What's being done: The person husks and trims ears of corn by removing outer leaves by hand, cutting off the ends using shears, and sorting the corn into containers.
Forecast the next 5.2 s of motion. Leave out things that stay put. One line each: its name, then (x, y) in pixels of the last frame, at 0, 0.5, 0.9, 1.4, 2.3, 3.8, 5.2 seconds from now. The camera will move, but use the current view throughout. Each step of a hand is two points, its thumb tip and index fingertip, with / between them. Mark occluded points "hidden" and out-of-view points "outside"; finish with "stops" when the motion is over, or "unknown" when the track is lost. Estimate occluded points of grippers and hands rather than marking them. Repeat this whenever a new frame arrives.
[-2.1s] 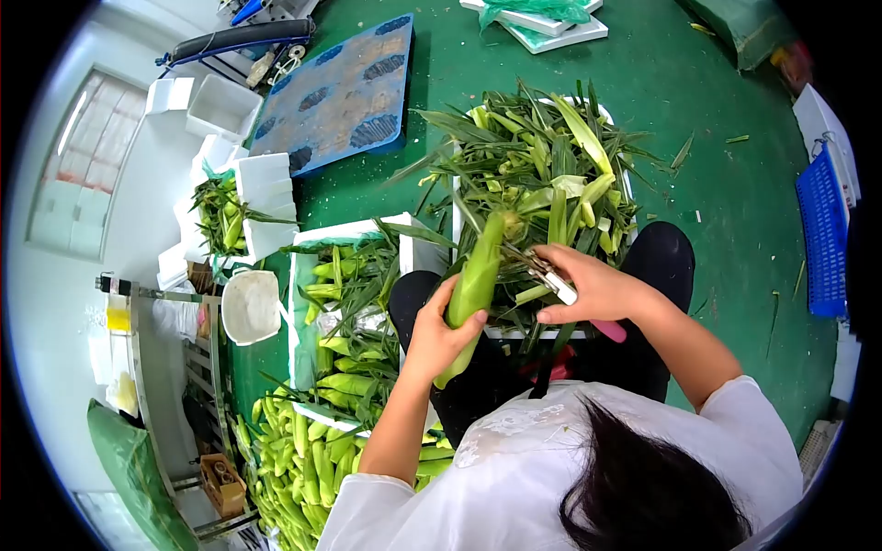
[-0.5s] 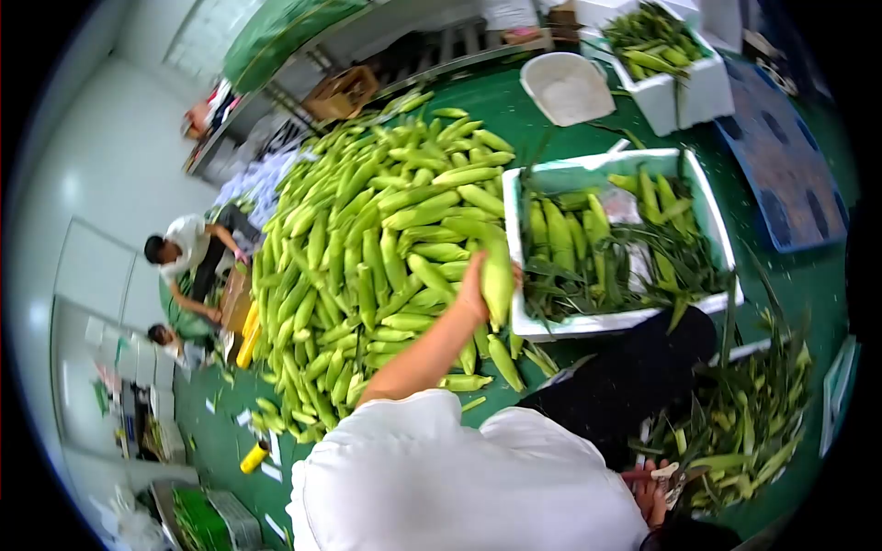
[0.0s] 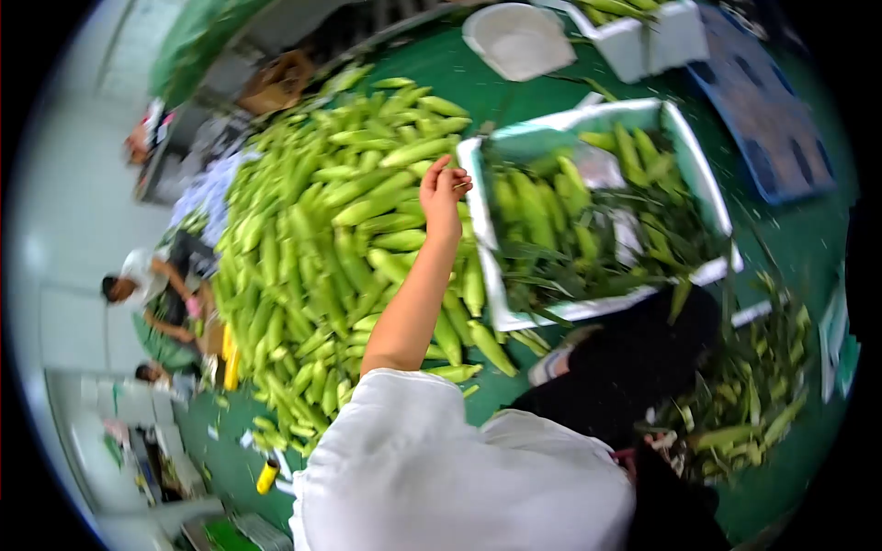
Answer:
pink-handled pruning shears: (650, 442) (670, 463) (725, 476) (734, 482) (723, 485) (735, 490) (742, 497)
green ear of corn: hidden (595, 192) (809, 324) (755, 427) (742, 447) (774, 423) (765, 428)
left hand: (448, 169)/(448, 158) (610, 205)/(601, 204) (794, 358)/(808, 299) (739, 431)/(775, 413) (719, 463)/(755, 431) (787, 417)/(779, 403) (780, 407)/(772, 419)
right hand: (657, 466)/(653, 449) (678, 478)/(675, 455) (712, 471)/(738, 448) (729, 485)/(738, 456) (721, 478)/(720, 472) (734, 487)/(733, 479) (740, 497)/(734, 492)

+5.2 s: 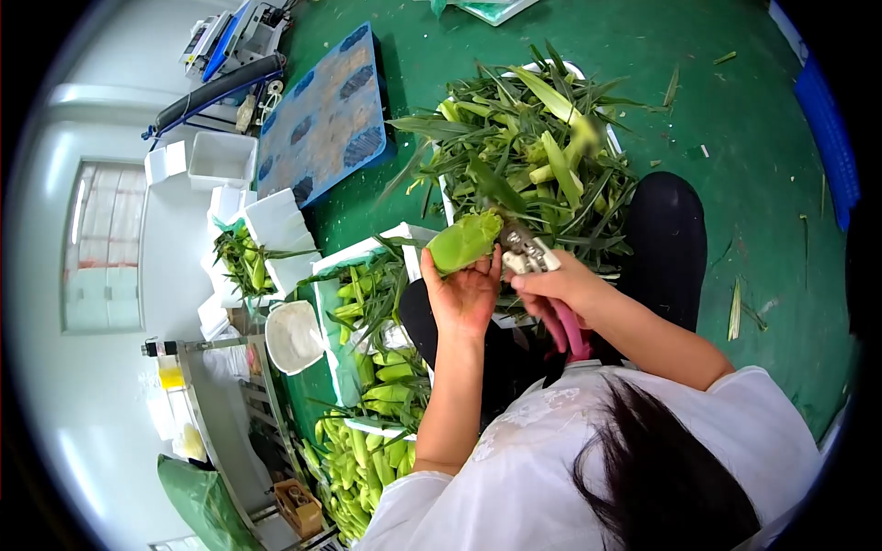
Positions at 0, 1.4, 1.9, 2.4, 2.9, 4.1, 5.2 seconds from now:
pink-handled pruning shears: (532, 260) (552, 273) (494, 216) (512, 352) (510, 341) (587, 251) (526, 259)
green ear of corn: (463, 242) (478, 305) (434, 319) hidden hidden hidden hidden
green ear of corn: (390, 394) (390, 394) (390, 394) (390, 394) (379, 388) (451, 286) (452, 293)
left hand: (422, 249)/(455, 232) (417, 321)/(458, 320) (424, 317)/(444, 303) (367, 506)/(371, 500) (396, 378)/(371, 394) (435, 316)/(436, 264) (467, 312)/(448, 285)
right hand: (516, 281)/(518, 286) (545, 251)/(511, 244) (484, 178)/(458, 203) (520, 367)/(511, 335) (519, 370)/(510, 333) (571, 274)/(575, 250) (512, 294)/(506, 237)

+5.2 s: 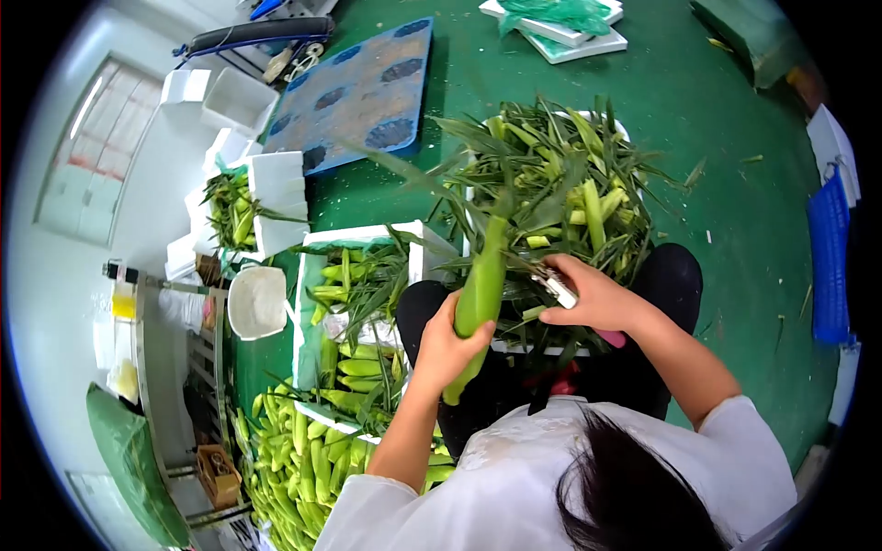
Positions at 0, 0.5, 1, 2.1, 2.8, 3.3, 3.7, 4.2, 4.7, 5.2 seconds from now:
pink-handled pruning shears: (561, 289) (591, 320) (558, 322) (537, 352) (606, 276) (602, 302) (624, 306) (601, 293) (604, 297) (564, 317)
green ear of corn: (477, 303) (482, 327) (363, 368) hidden hidden hidden hidden hidden hidden hidden
green ear of corn: hidden hidden hidden (322, 373) (522, 249) (540, 291) (546, 286) (527, 245) (500, 246) (506, 272)
left hand: (491, 325)/(474, 293) (469, 357)/(501, 325) (338, 374)/(372, 337) (321, 369)/(308, 380) (516, 298)/(489, 237) (534, 327)/(520, 277) (538, 324)/(533, 268) (514, 238)/(509, 184) (494, 251)/(514, 236) (468, 259)/(492, 249)
right hand: (543, 318)/(544, 264) (582, 353)/(572, 334) (558, 332)/(543, 328) (543, 353)/(530, 351) (585, 299)/(595, 227) (591, 316)/(599, 300) (625, 300)/(606, 311) (594, 283)/(589, 295) (587, 316)/(572, 298) (551, 339)/(547, 295)

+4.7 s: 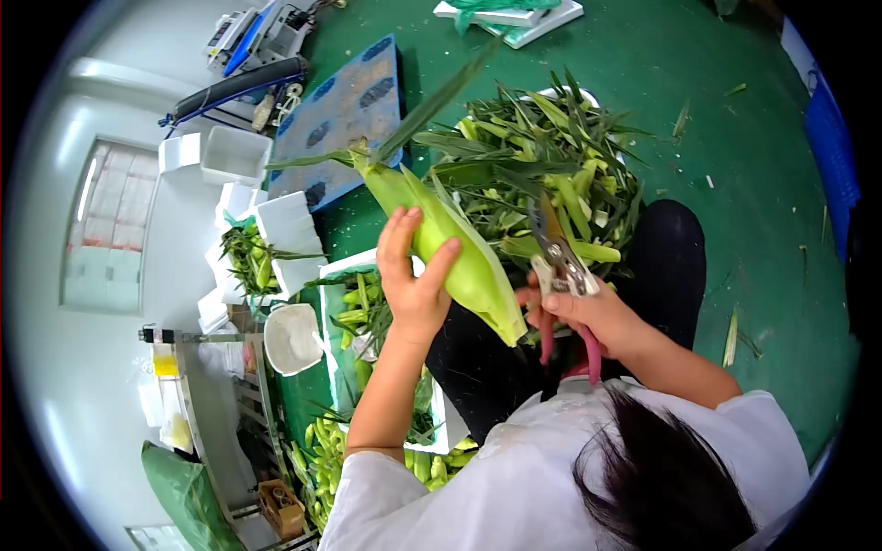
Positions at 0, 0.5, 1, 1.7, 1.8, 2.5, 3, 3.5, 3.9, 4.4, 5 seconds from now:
pink-handled pruning shears: (565, 275) (542, 301) (586, 228) (572, 283) (576, 288) (594, 256) (560, 271) (565, 300) (472, 348) (499, 375) (496, 327)
green ear of corn: (445, 251) (477, 269) (437, 281) (489, 287) (490, 291) (499, 284) (496, 301) (502, 317) (365, 426) hidden hidden
left hand: (450, 255)/(457, 238) (439, 265)/(465, 250) (436, 276)/(431, 255) (480, 323)/(474, 269) (487, 327)/(482, 270) (513, 298)/(484, 262) (503, 301)/(470, 280) (557, 360)/(563, 325) (344, 420)/(363, 410) (333, 408)/(336, 402) (329, 406)/(348, 395)
right hand: (546, 298)/(535, 283) (532, 324)/(522, 283) (589, 234)/(590, 200) (563, 313)/(544, 256) (565, 313)/(556, 273) (567, 282)/(559, 269) (529, 301)/(525, 277) (542, 330)/(526, 296) (471, 361)/(461, 350) (504, 391)/(499, 376) (504, 302)/(500, 284)

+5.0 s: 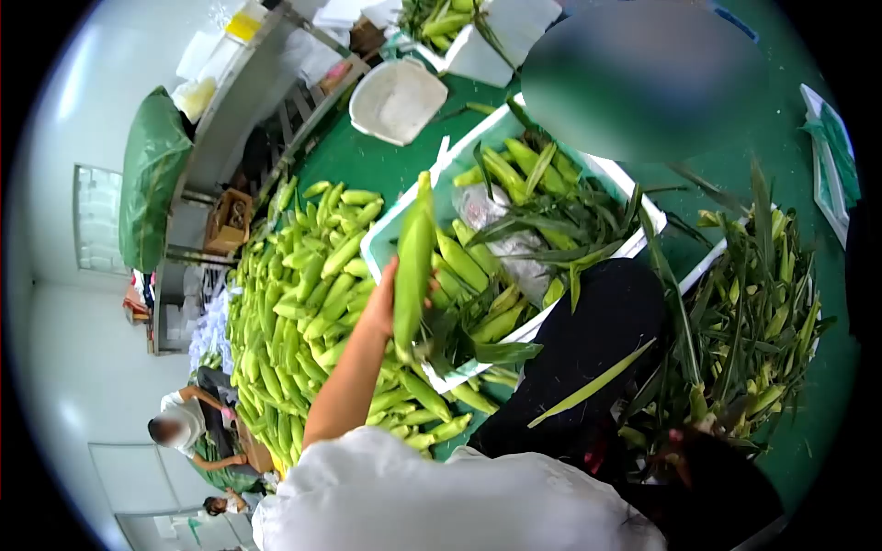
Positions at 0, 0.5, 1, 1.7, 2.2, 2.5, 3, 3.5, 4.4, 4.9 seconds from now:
pink-handled pruning shears: (660, 465) (707, 445) (700, 492) (683, 491) (698, 473) (702, 473) (702, 498) (718, 505) (717, 520) (686, 483)
green ear of corn: (412, 269) (661, 403) (681, 444) (679, 412) (698, 427) (688, 431) (687, 451) (681, 450) (681, 477) (595, 426)
left hand: (394, 255)/(425, 261) (635, 448)/(654, 388) (661, 469)/(693, 430) (681, 377)/(709, 391) (663, 454)/(701, 408) (655, 455)/(694, 413) (657, 476)/(693, 428) (651, 482)/(690, 439) (650, 497)/(684, 466) (561, 460)/(577, 408)
right hand: (684, 454)/(688, 414) (687, 449)/(732, 415) (681, 494)/(727, 467) (660, 487)/(692, 473) (679, 481)/(719, 436) (679, 487)/(687, 470) (678, 513)/(685, 497) (705, 508)/(713, 488) (696, 523)/(711, 494) (684, 491)/(676, 460)

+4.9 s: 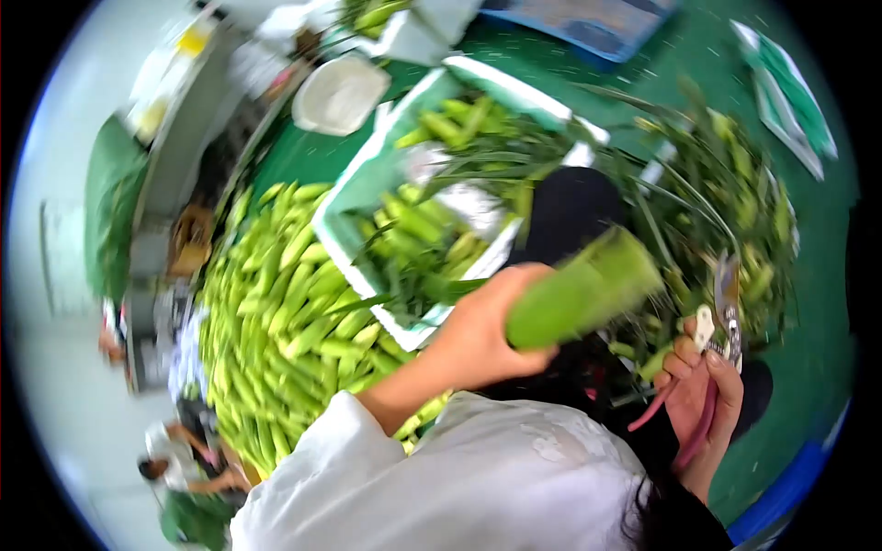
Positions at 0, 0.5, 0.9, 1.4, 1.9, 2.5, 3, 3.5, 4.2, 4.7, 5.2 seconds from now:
pink-handled pruning shears: (714, 342) (634, 374) (646, 378) (696, 320) (724, 340) (790, 329) (761, 363) (726, 357) (678, 372) (631, 368) (691, 372)
green ear of corn: hidden (413, 222) (417, 220) (518, 187) (718, 303) (765, 325) (817, 252) (762, 275) (382, 217) hidden hidden
green ear of corn: hidden hidden hidden hidden hidden hidden hidden hidden hidden (394, 230) (370, 167)
left hand: (553, 348)/(551, 275) (269, 254)/(281, 246) (402, 190)/(392, 195) (515, 231)/(493, 168) (653, 331)/(670, 264) (711, 322)/(698, 271) (720, 230)/(682, 132) (683, 236)/(682, 205) (354, 201)/(377, 203) (423, 237)/(407, 244) (403, 188)/(367, 173)
right hand: (716, 351)/(690, 319) (633, 382)/(611, 365) (657, 398)/(634, 368) (663, 350)/(677, 296) (706, 352)/(741, 309) (771, 333)/(779, 294) (739, 404)/(744, 330) (707, 370)/(701, 351) (660, 388)/(660, 351) (621, 387)/(619, 357) (664, 405)/(675, 350)

